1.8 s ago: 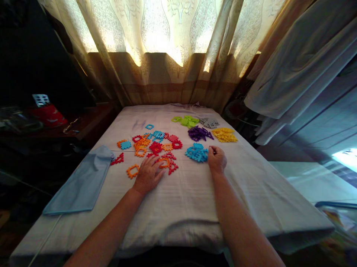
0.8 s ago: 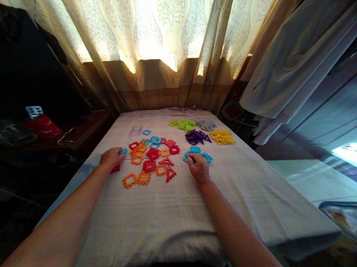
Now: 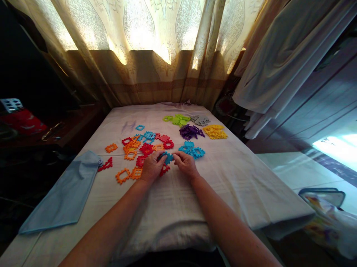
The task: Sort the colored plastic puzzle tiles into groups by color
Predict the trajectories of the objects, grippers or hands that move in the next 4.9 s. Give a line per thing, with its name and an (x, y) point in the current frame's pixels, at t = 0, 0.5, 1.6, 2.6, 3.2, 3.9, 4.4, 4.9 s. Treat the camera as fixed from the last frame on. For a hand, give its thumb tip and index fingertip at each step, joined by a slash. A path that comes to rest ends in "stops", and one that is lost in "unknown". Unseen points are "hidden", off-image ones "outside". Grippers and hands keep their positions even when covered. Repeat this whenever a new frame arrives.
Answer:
solid blue square tile: (167, 157) (191, 147) hidden hidden hidden hidden hidden hidden
blue square frame tile: (150, 135) (150, 135) (150, 135) (167, 134) (186, 144) hidden hidden hidden
blue square frame tile: hidden hidden hidden (149, 140) (149, 140) (149, 140) (155, 139) (185, 144)
left hand: (166, 156)/(166, 154) (168, 174)/(169, 165) (138, 162)/(136, 153) (132, 156)/(134, 153) (131, 157)/(134, 155) stops
right hand: (173, 156)/(170, 156) (197, 145)/(197, 145) (161, 150)/(159, 151) (166, 138)/(170, 133) (185, 147)/(186, 142) (155, 144)/(151, 141) (154, 143)/(154, 142) (191, 145)/(191, 146)

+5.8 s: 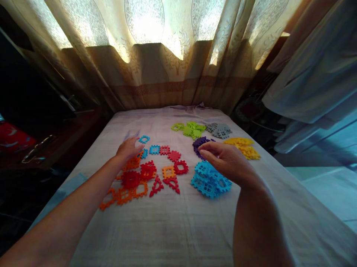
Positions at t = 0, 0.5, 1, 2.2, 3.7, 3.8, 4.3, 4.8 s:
blue square frame tile: (144, 139) (148, 138) (201, 170) hidden hidden hidden hidden hidden
left hand: (143, 145)/(140, 139) (149, 142)/(145, 137) (205, 177)/(201, 164) (143, 155)/(140, 150) (171, 155)/(172, 149) (161, 151)/(162, 144) (154, 153)/(154, 145) (155, 152)/(154, 149)
right hand: (201, 152)/(198, 153) (219, 139)/(216, 143) (225, 134)/(220, 139) (215, 137)/(213, 141) stops

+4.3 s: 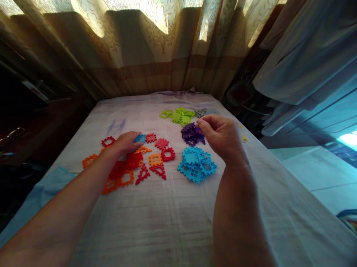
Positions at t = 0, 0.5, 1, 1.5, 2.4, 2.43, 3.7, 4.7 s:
pile of blue tiles: (197, 165) (197, 165) (197, 165) (197, 165) (197, 165) (197, 165) (162, 147) (147, 130)
left hand: (141, 143)/(140, 134) (140, 141)/(140, 138) (137, 146)/(139, 147) (144, 136)/(147, 130) (170, 156)/(169, 149) (169, 157)/(168, 150) (150, 172)/(149, 158) (150, 173)/(148, 159)
right hand: (198, 121)/(195, 126) (199, 120)/(196, 126) (198, 122)/(196, 126) (200, 121)/(197, 126) (199, 121)/(196, 126) (199, 122)/(197, 127) (162, 154)/(170, 141) (145, 133)/(148, 122)

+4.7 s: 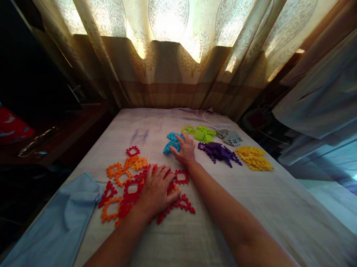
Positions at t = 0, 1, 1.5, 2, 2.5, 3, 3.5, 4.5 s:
pile of red and orange tiles: (134, 187) (134, 187) (137, 183) (146, 181) (148, 184) (153, 187) (156, 187) (156, 185)
red triangle tile: (185, 203) (185, 203) (185, 203) (185, 203) (185, 203) (185, 203) (186, 201) (197, 194)
red square frame tile: (133, 151) (133, 151) (133, 151) (133, 151) (145, 154) (157, 155) stops
left hand: (179, 191)/(175, 175) (179, 191)/(175, 176) (172, 185)/(169, 171) (134, 160)/(129, 154) (142, 158)/(139, 152) (146, 166)/(150, 161) (154, 204)/(147, 183) (118, 183)/(124, 176)
right hand: (170, 146)/(174, 136) (175, 149)/(177, 139) (183, 181)/(181, 171) (183, 191)/(182, 178) (192, 198)/(191, 185) (191, 201)/(190, 189) (187, 210)/(186, 193) (201, 197)/(202, 193)

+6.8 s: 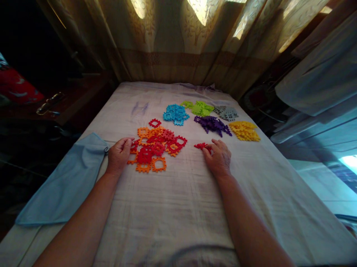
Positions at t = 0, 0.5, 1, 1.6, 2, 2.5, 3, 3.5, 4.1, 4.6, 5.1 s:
red square frame tile: (173, 148) (173, 148) (174, 147) (174, 147) (195, 139) (208, 143) stops
red square tile: (144, 156) (144, 156) (143, 157) (144, 156) (143, 156) (143, 156) (143, 156) (154, 157) (200, 145) (203, 149) (203, 150)
left hand: (129, 141)/(133, 140) (147, 165)/(144, 147) (146, 164)/(143, 149) (146, 163)/(144, 148) (146, 162)/(143, 149) (146, 162)/(144, 148) (147, 162)/(144, 148) (155, 165)/(154, 149) (159, 162)/(158, 148) (156, 160)/(157, 149) (157, 159)/(157, 150)
right hand: (204, 148)/(204, 148) (191, 152)/(190, 148) (171, 153)/(176, 143) (173, 154)/(176, 143) (192, 145)/(196, 137) (205, 146)/(210, 141) (204, 145)/(209, 142) (171, 155)/(169, 153) (204, 141)/(202, 141) (207, 142)/(204, 140) (184, 149)/(182, 145)

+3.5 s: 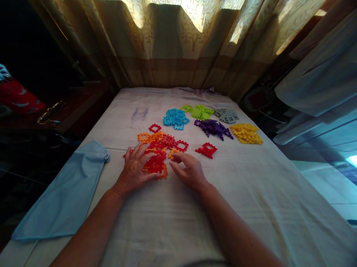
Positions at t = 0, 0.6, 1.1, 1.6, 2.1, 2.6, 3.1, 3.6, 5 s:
red square tile: (155, 164) (202, 151) (205, 154) (204, 155) (204, 156) (204, 156) (204, 156) (204, 156) hidden
red square frame tile: (181, 146) (181, 146) (181, 146) (182, 147) (207, 140) (200, 144) stops
left hand: (156, 172)/(154, 155) (160, 168)/(159, 154) (157, 166)/(157, 154) (158, 166)/(158, 156) (157, 166)/(158, 156) (143, 155)/(145, 149) (141, 153)/(143, 150) (147, 159)/(145, 151) (152, 160)/(150, 157)
right hand: (172, 161)/(170, 159) (206, 146)/(204, 145) (209, 146)/(206, 145) (185, 154)/(183, 150) (206, 147)/(204, 145) (198, 149)/(194, 146) (164, 162)/(164, 154) (161, 159)/(162, 150) (176, 163)/(174, 158)

